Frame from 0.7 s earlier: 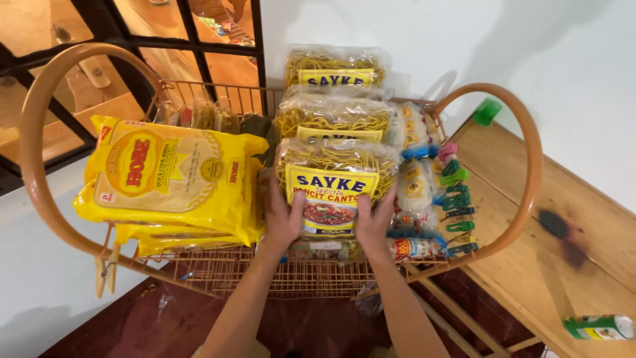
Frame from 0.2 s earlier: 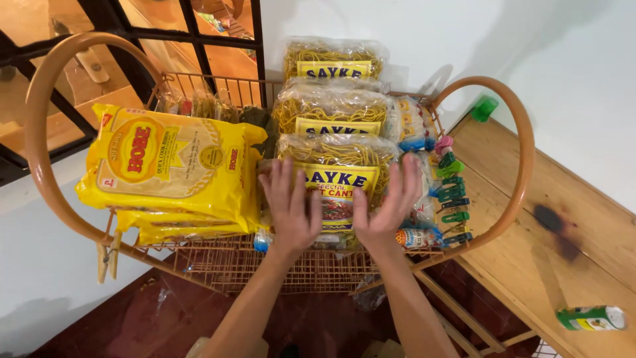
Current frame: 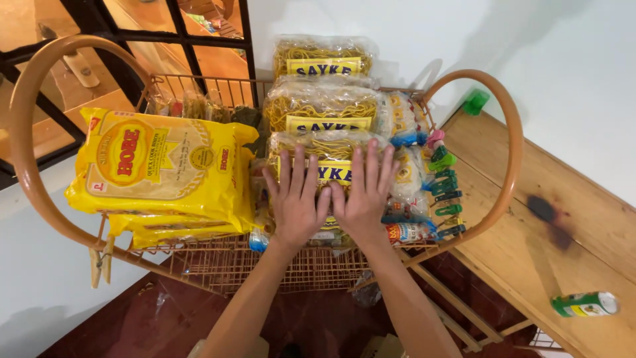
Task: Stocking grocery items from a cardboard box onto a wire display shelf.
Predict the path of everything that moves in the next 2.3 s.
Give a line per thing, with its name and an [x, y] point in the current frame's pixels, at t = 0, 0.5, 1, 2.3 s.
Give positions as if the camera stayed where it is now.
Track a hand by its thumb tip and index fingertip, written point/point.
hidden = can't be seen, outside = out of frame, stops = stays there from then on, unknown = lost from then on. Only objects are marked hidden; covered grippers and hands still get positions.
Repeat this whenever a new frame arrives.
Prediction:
Sayke pancit canton noodle pack: [329, 181] [324, 174] [309, 150] hidden
left hand: [326, 187]/[311, 156] [330, 185]/[311, 154] [428, 290]/[440, 274] [377, 349]/[378, 343]
right hand: [336, 179]/[360, 149] [345, 181]/[369, 149] [444, 306]/[464, 293] outside

